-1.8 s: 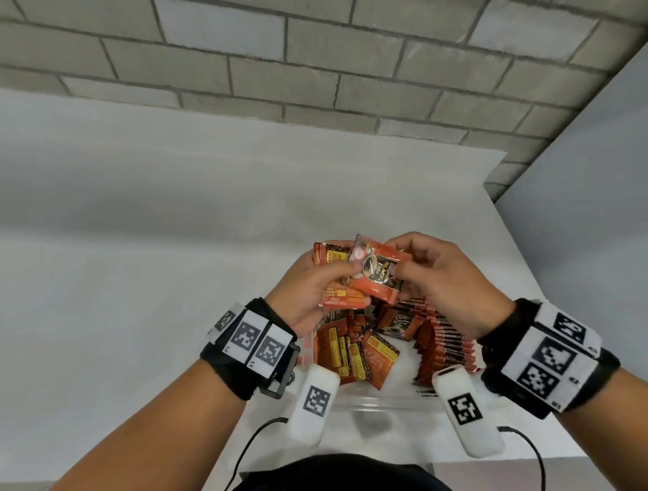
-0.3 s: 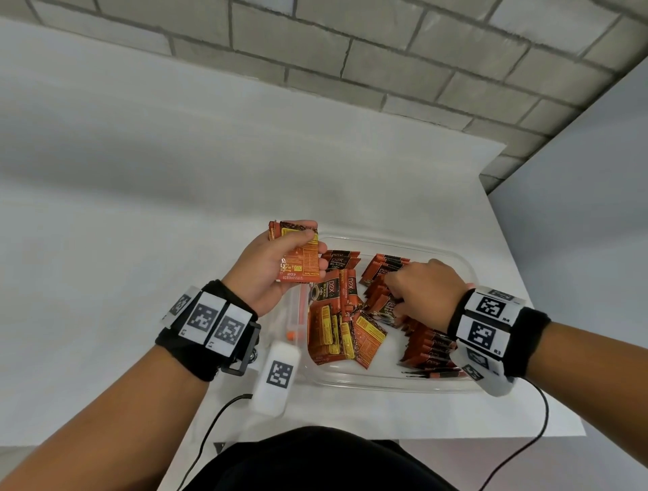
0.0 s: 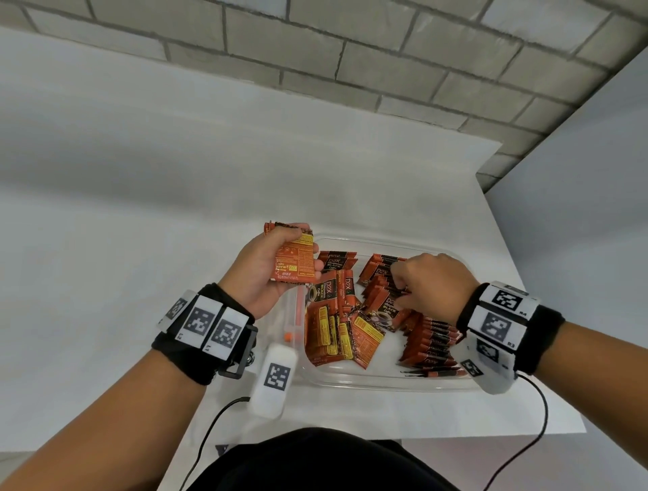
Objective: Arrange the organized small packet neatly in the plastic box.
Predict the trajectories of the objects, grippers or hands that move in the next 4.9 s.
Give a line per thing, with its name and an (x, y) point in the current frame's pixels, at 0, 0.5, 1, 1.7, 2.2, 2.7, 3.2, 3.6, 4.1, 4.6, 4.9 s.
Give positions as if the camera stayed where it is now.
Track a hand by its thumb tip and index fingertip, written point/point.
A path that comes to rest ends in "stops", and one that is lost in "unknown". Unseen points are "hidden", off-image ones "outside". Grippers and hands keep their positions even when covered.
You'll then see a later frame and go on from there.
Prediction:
small stack of orange packets: (293, 253) (326, 245) (335, 239) (297, 243) (289, 252) (291, 253) (291, 254) (311, 258) (322, 250) (329, 245) (332, 243)
orange and black coffee packet: (381, 301) (402, 311) (402, 311) hidden hidden hidden hidden hidden hidden hidden hidden
orange and black coffee packet: hidden (363, 262) (373, 246) (386, 302) (382, 301) (381, 305) (384, 306) (391, 311) stops
orange and black coffee packet: hidden hidden hidden hidden hidden hidden hidden hidden (373, 226) (375, 255) (376, 263)
left hand: (302, 230)/(312, 227) (366, 243)/(369, 226) (376, 242)/(379, 224) (324, 224)/(325, 216) (311, 233)/(314, 225) (312, 234)/(315, 226) (310, 234)/(313, 226) (321, 246)/(331, 238) (349, 215)/(354, 226) (355, 258)/(366, 224) (360, 239)/(362, 223)
right hand: (390, 296)/(400, 283) (379, 257)/(382, 228) (381, 288)/(387, 269) (403, 309)/(405, 305) (406, 305)/(408, 308) (403, 291)/(400, 297) (396, 311)/(399, 292) (372, 272)/(380, 256) (383, 238)/(397, 236) (378, 247)/(383, 230) (376, 245)/(372, 220)

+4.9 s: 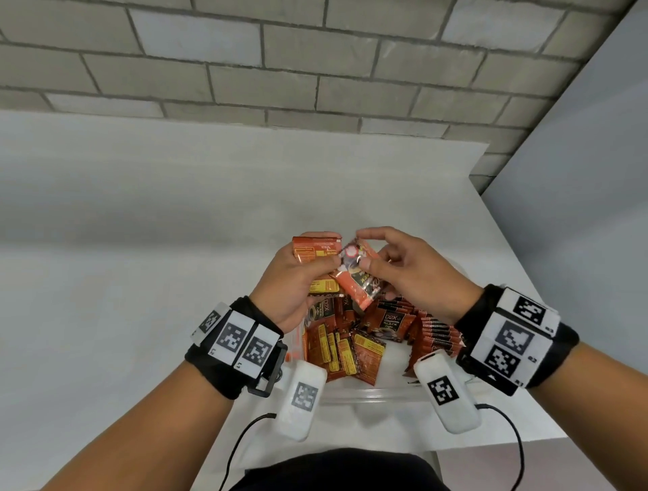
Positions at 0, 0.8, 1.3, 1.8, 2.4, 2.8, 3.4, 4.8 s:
small stack of orange packets: (317, 263) (292, 269) (293, 272) (291, 272) (314, 261) (321, 273) (321, 266) (303, 284)
orange and black coffee packet: (357, 277) (385, 311) (382, 319) (379, 318) (390, 323) (390, 323) (390, 323) hidden
orange and black coffee packet: hidden hidden hidden hidden (335, 286) (353, 250) (369, 269) (382, 323)
left hand: (342, 256)/(343, 241) (315, 255)/(315, 250) (313, 255)/(313, 252) (310, 254)/(312, 251) (337, 266)/(343, 259) (331, 238)/(347, 247) (348, 260)/(350, 243) (318, 263)/(322, 256)
right hand: (358, 260)/(353, 237) (393, 305)/(390, 298) (407, 311)/(405, 317) (399, 307)/(400, 309) (361, 277)/(360, 252) (370, 265)/(382, 262) (376, 261)/(368, 247) (402, 326)/(406, 328)

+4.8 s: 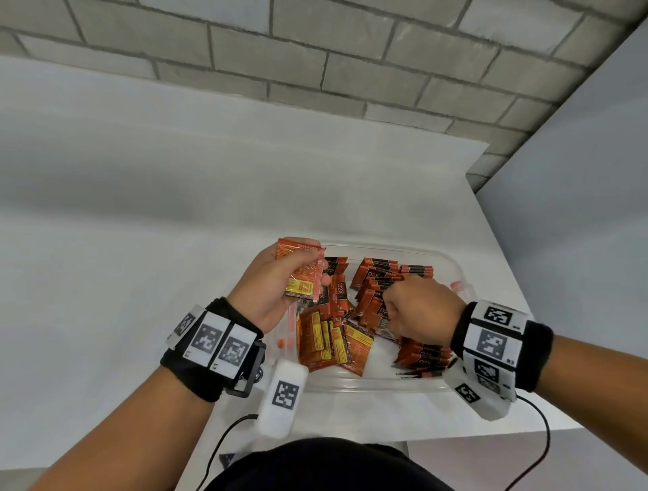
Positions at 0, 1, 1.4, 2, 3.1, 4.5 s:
right hand: (396, 318)/(399, 320) (385, 312)/(387, 316) (394, 333)/(397, 334) (386, 329)/(399, 327) (388, 336)/(394, 336) (389, 307)/(398, 311)

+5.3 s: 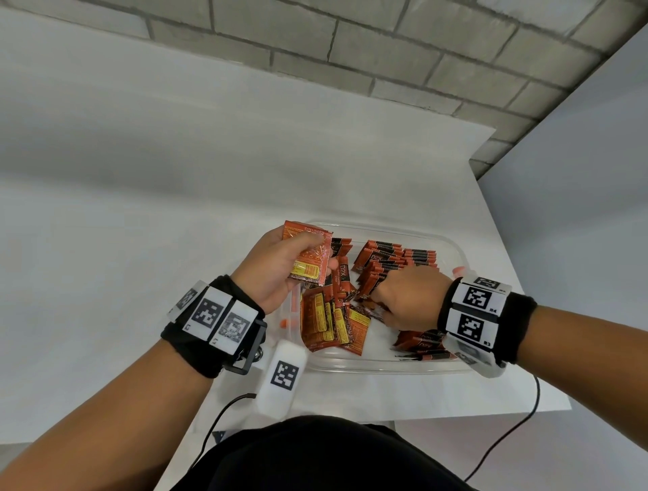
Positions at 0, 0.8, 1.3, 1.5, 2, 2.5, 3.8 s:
small stack of orange packets: (308, 252) (307, 253) (307, 253) (307, 253) (307, 253) (346, 259) (407, 313)
orange and black coffee packet: (371, 306) (371, 303) (373, 307) (376, 307) (378, 306) (396, 306) hidden
left hand: (324, 236)/(328, 232) (322, 236)/(327, 233) (320, 235)/(326, 233) (321, 236)/(326, 235) (321, 235)/(326, 234) (348, 245)/(352, 238) (399, 296)/(391, 309)
right hand: (382, 306)/(391, 307) (381, 294)/(399, 299) (382, 303)/(404, 305) (384, 294)/(401, 298) (383, 309)/(402, 294) (386, 245)/(380, 229) (408, 313)/(427, 318)

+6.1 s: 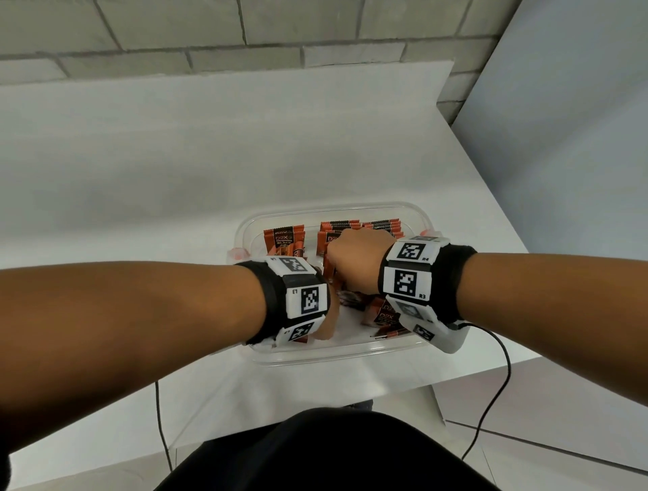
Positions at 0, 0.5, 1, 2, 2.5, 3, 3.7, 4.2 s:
bunch of orange and yellow packets: (289, 320) (289, 320) (289, 320) (289, 320) (289, 320) (283, 319) (285, 320) (313, 278)
left hand: (325, 322)/(325, 304) (339, 315)/(325, 305) (319, 241)/(325, 243) (257, 259)/(244, 225) (257, 260)/(242, 226) (256, 260)/(242, 229) (255, 258)/(243, 230) (247, 237)/(230, 217)
right hand: (351, 269)/(351, 270) (348, 290)/(352, 271) (341, 301)/(350, 308) (341, 333)/(363, 320) (304, 283)/(329, 292) (258, 315)/(280, 300) (270, 334)/(276, 321) (304, 288)/(301, 285)

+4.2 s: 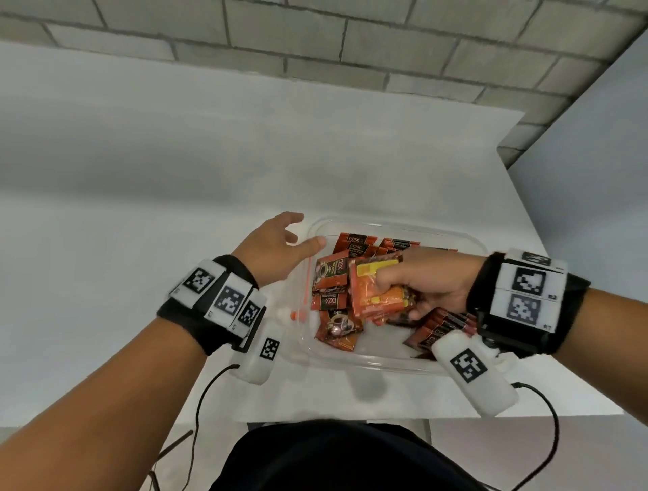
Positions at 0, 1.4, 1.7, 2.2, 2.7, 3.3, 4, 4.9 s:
bunch of orange and yellow packets: (379, 286) (438, 236) (434, 238) (436, 239) (445, 229) (466, 219) (438, 236) (412, 231)
left hand: (326, 234)/(307, 213) (417, 256)/(419, 233) (404, 238)/(420, 229) (414, 223)/(421, 229) (424, 233)/(426, 219) (436, 193)/(443, 210) (450, 228)/(463, 229) (426, 238)/(436, 226)
right hand: (371, 294)/(366, 291) (454, 237)/(451, 210) (453, 244)/(451, 223) (456, 247)/(452, 223) (454, 233)/(444, 214) (459, 220)/(447, 197) (411, 272)/(411, 166) (385, 280)/(391, 160)

